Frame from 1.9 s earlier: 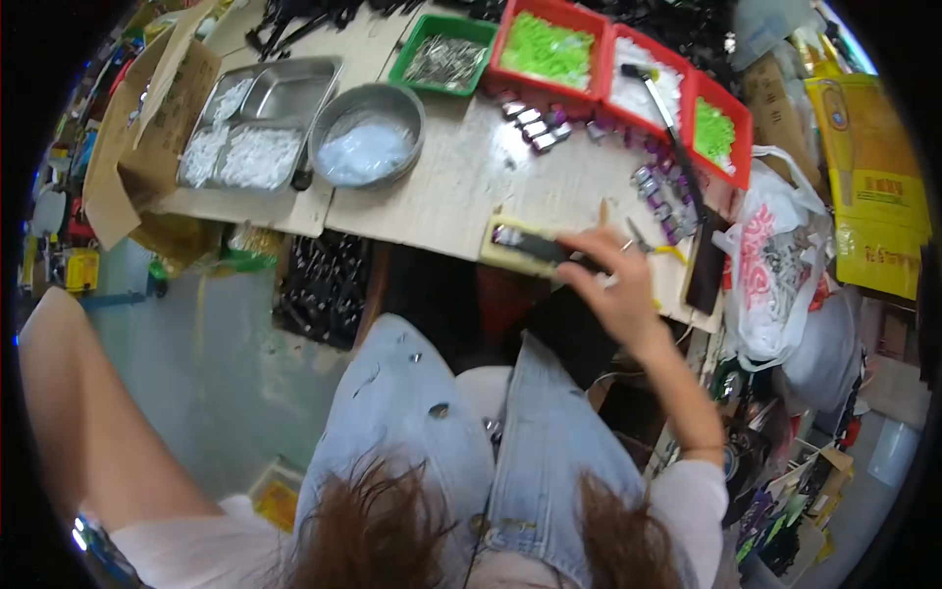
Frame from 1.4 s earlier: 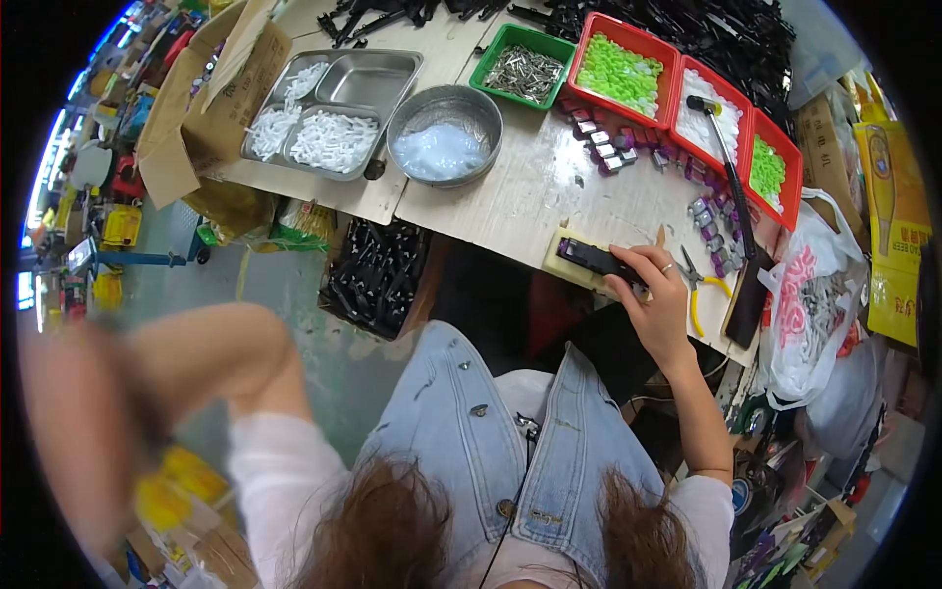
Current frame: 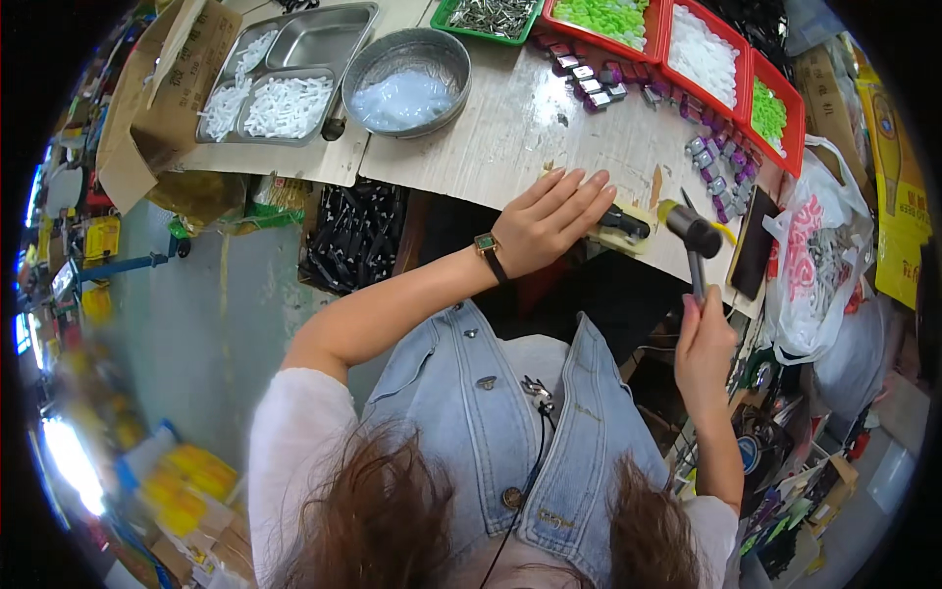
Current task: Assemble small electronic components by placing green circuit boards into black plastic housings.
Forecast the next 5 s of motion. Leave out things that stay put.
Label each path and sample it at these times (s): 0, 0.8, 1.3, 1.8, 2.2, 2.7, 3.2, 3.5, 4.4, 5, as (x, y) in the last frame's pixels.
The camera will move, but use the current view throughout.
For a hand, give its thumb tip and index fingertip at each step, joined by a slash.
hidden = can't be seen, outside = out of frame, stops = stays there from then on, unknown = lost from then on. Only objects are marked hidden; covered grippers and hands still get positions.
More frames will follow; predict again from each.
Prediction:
small mallet with black handle: (698, 286) (631, 275) (620, 193) (738, 91) (734, 105) stops
yellow-handled pliers: (718, 230) (718, 230) (718, 230) (718, 230) (724, 218) (585, 186) (555, 182) (590, 197) (527, 186) (688, 208)
assembled black plastic housing: (615, 221) (602, 215) (588, 205) (592, 201) (597, 198) (531, 203) (514, 215) (521, 265) (428, 250) hidden
left hand: (580, 216)/(610, 194) (574, 238)/(552, 168) (613, 297)/(638, 243) (657, 224)/(664, 212) (595, 131)/(632, 163) (558, 198)/(560, 177) (534, 190)/(555, 194) (549, 199)/(575, 228) (374, 215)/(400, 207) (257, 105)/(251, 92)
right hand: (668, 299)/(680, 303) (638, 282)/(656, 281) (629, 224)/(653, 230) (736, 109)/(745, 88) (698, 238)/(713, 209) (610, 207)/(618, 193) (588, 197)/(593, 187) (603, 195)/(606, 179) (532, 210)/(531, 189) (684, 213)/(698, 202)

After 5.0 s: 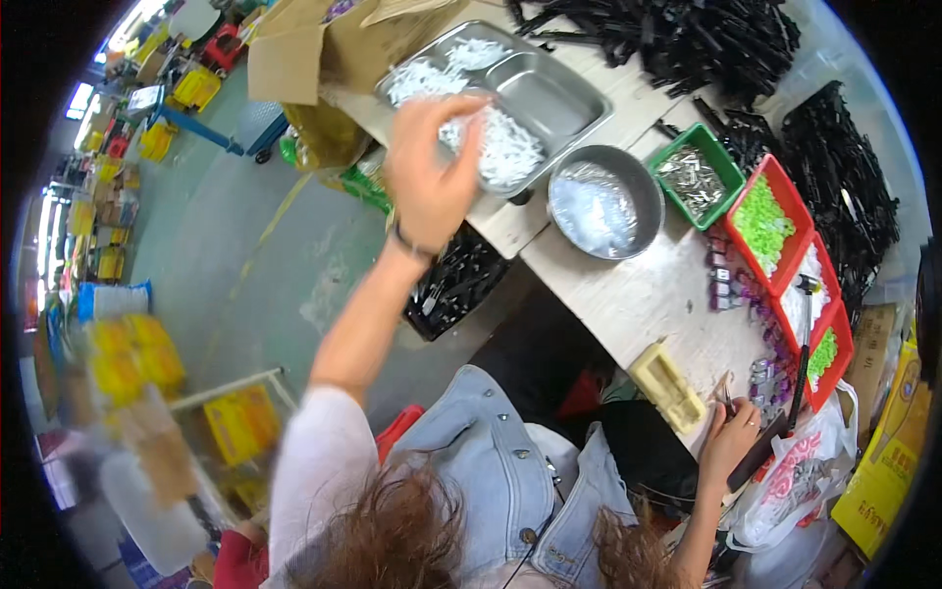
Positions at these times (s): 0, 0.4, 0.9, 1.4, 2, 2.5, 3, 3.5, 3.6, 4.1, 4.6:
small purple and silver motor: hidden hidden hidden hidden (686, 367) (659, 368) stops
green plastic gear: hidden hidden hidden hidden hidden hidden hidden hidden (779, 287) (741, 383) (744, 392)
left hand: (478, 124)/(480, 107) (654, 68)/(651, 53) (660, 300)/(687, 288) (643, 381)/(668, 378) (676, 162)/(669, 150) (688, 163)/(691, 163) (717, 169)/(722, 161) (742, 185)/(742, 181) (760, 267)/(752, 269) (721, 376)/(720, 369) (717, 385)/(716, 378)
right hand: (723, 406)/(737, 403) (733, 418)/(746, 408) (718, 313)/(725, 297) (718, 322)/(729, 314) (684, 370)/(697, 358) (698, 340)/(714, 318) (778, 226)/(781, 216) (802, 256)/(796, 238) (784, 300)/(784, 279) (731, 388)/(740, 375) (729, 394)/(739, 389)

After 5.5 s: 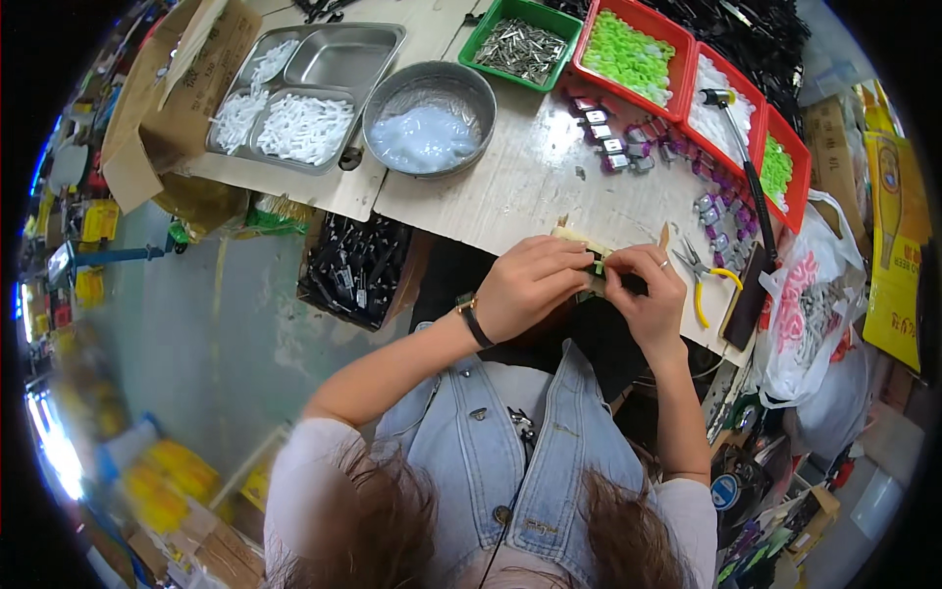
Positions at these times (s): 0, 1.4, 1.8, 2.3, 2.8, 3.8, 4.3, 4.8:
white plastic gear: hidden (616, 254) (597, 284) (599, 310) (605, 287) hidden hidden hidden
left hand: (581, 289)/(586, 274) (599, 285)/(598, 274) (587, 306)/(585, 299) (588, 316)/(585, 304) (589, 293)/(591, 279) (583, 292)/(593, 285) (583, 297)/(591, 289) (633, 317)/(636, 303)
right hand: (613, 268)/(617, 258) (635, 251)/(631, 243) (604, 293)/(607, 283) (599, 321)/(603, 302) (617, 302)/(618, 290) (785, 203)/(786, 201) (774, 191)/(776, 187) (688, 258)/(691, 252)

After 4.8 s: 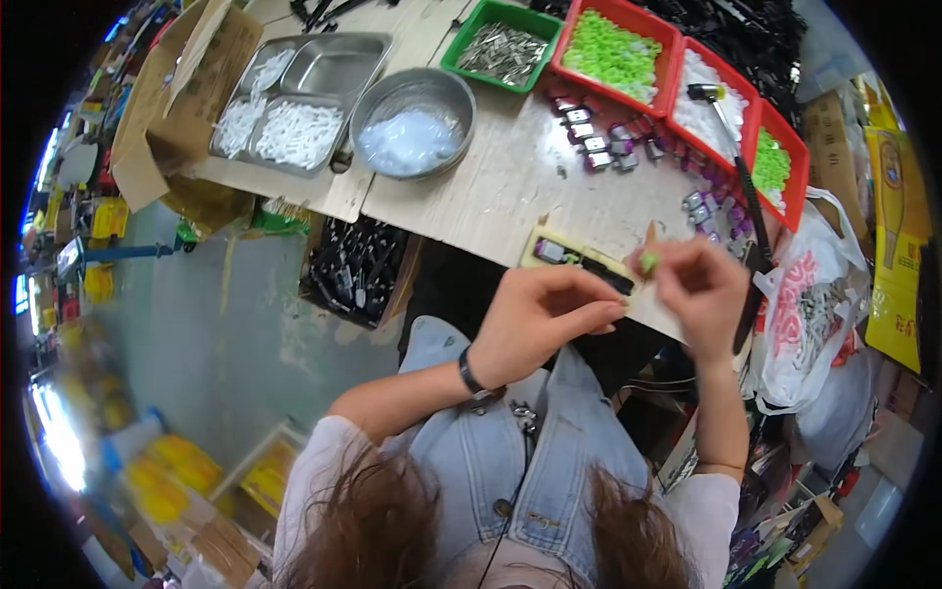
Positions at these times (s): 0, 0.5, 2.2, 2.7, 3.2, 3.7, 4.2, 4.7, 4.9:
green plastic gear: (648, 262) (589, 317) hidden (588, 267) (588, 267) (588, 267) (588, 267) (588, 267) hidden
thin white plastic rod: hidden hidden hidden hidden (398, 143) (445, 158) (536, 235) (596, 270) (602, 273)
pale gray plastic sleeve: hidden hidden hidden hidden hidden (617, 210) (567, 241) (616, 278) (621, 281)
left hand: (608, 314)/(612, 301) (573, 329)/(578, 319) (317, 113)/(303, 106) (309, 126)/(309, 116) (419, 141)/(420, 132) (436, 157)/(436, 148) (521, 243)/(527, 217) (583, 273)/(585, 253) (577, 281)/(605, 262)
right hand: (671, 255)/(674, 249) (598, 320)/(602, 309) (600, 285)/(613, 254) (811, 304)/(812, 305) (810, 298)/(808, 301) (641, 219)/(645, 202) (590, 245)/(594, 231) (634, 285)/(635, 281) (624, 287)/(634, 286)

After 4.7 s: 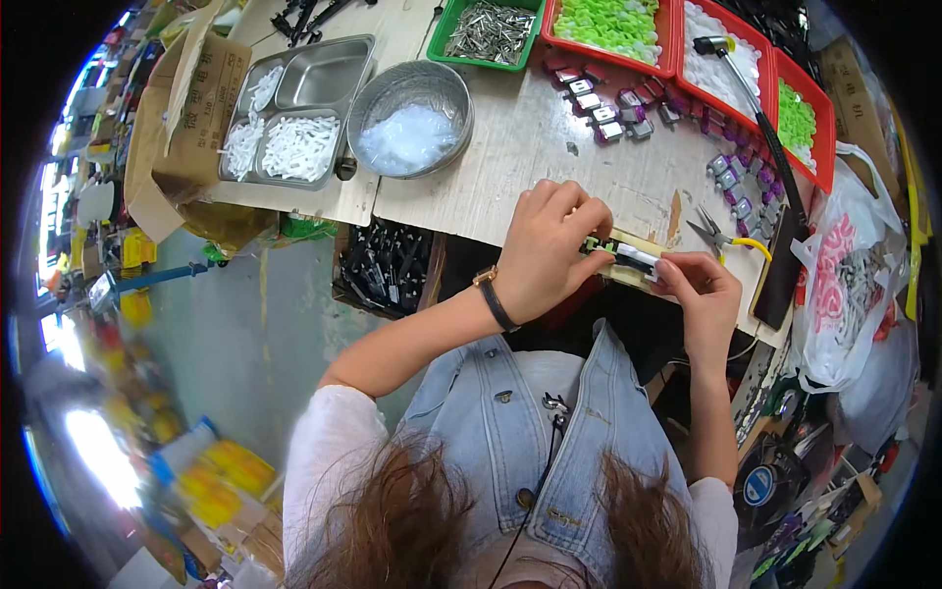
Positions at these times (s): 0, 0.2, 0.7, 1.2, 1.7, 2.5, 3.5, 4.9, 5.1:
small mallet with black handle: (761, 115) (761, 115) (761, 115) (761, 115) (761, 115) (761, 115) (673, 326) (676, 215) (676, 215)
yellow-handled pliers: (723, 240) (723, 240) (723, 240) (723, 240) (723, 240) (723, 240) (723, 240) (748, 213) (622, 224)
black plastic housing shell: (618, 255) (618, 255) (618, 255) (618, 255) (618, 255) (606, 254) (623, 251) (513, 223) (522, 238)
black plastic housing cover: hidden hidden hidden hidden (757, 3) (610, 249) (623, 248) (512, 224) (519, 240)
pale gray plastic sleeve: (640, 258) (646, 260) (645, 262) (643, 267) (643, 267) hidden hidden (511, 213) (535, 220)
left hand: (604, 255)/(603, 235) (599, 264)/(626, 242) (601, 274)/(623, 251) (611, 292)/(623, 253) (609, 259)/(622, 222) (589, 259)/(602, 232) (586, 255)/(614, 223) (493, 211)/(524, 218) (529, 227)/(553, 220)
right hand: (661, 263)/(662, 259) (651, 266)/(661, 263) (651, 268)/(672, 270) (801, 67)/(805, 71) (768, 24)/(780, 25) (674, 240)/(685, 215) (684, 333)/(684, 340) (737, 240)/(742, 218) (633, 232)/(633, 206)

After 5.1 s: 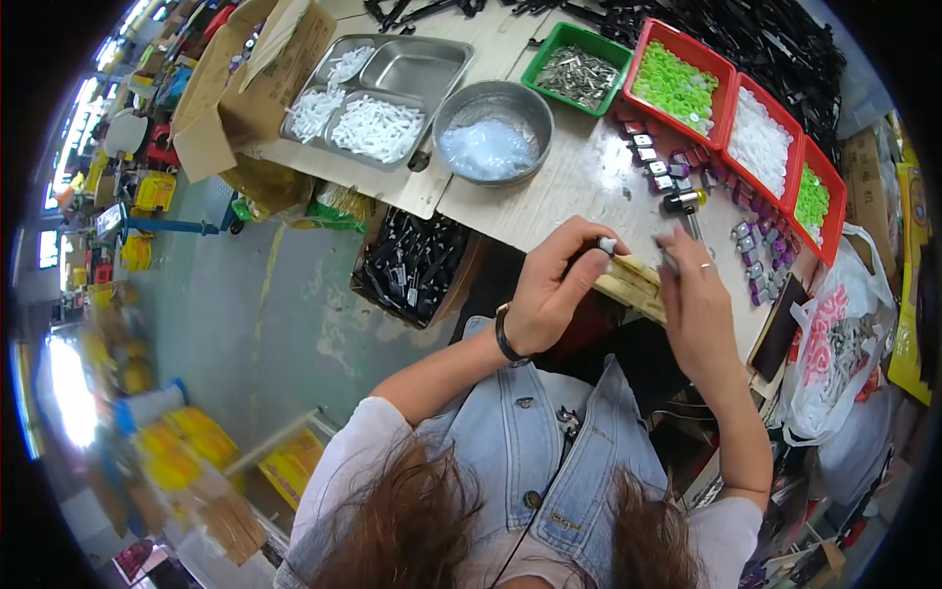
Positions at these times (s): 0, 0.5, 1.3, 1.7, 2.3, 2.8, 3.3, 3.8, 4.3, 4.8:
yellow-handled pliers: (671, 262) (584, 275) (746, 307) (743, 303) (743, 320) stops
black plastic housing shell: (586, 259) (540, 305) hidden hidden hidden hidden hidden hidden hidden hidden
black plastic housing cover: (586, 259) (546, 304) hidden hidden hidden hidden hidden hidden hidden hidden
small purple and silver motor: hidden hidden hidden hidden (741, 237) (732, 228) (714, 227) (729, 225) (610, 264) (604, 271)
pale gray plastic sleeve: (606, 244) (555, 273) hidden hidden hidden hidden hidden hidden hidden hidden
left hand: (600, 249)/(614, 249) (554, 281)/(569, 285) (357, 105)/(348, 99) (577, 26)/(593, 18) (608, 300)/(644, 291) (612, 322)/(651, 291) (578, 98)/(581, 98) (577, 97)/(577, 92) (577, 76)/(580, 68) (567, 71)/(563, 65)
right hand: (670, 274)/(674, 252) (605, 287)/(605, 274) (739, 315)/(756, 302) (738, 325)/(746, 314) (740, 242)/(747, 226) (737, 234)/(744, 220) (714, 235)/(714, 214) (715, 233)/(720, 216) (615, 281)/(617, 253) (684, 105)/(685, 99)

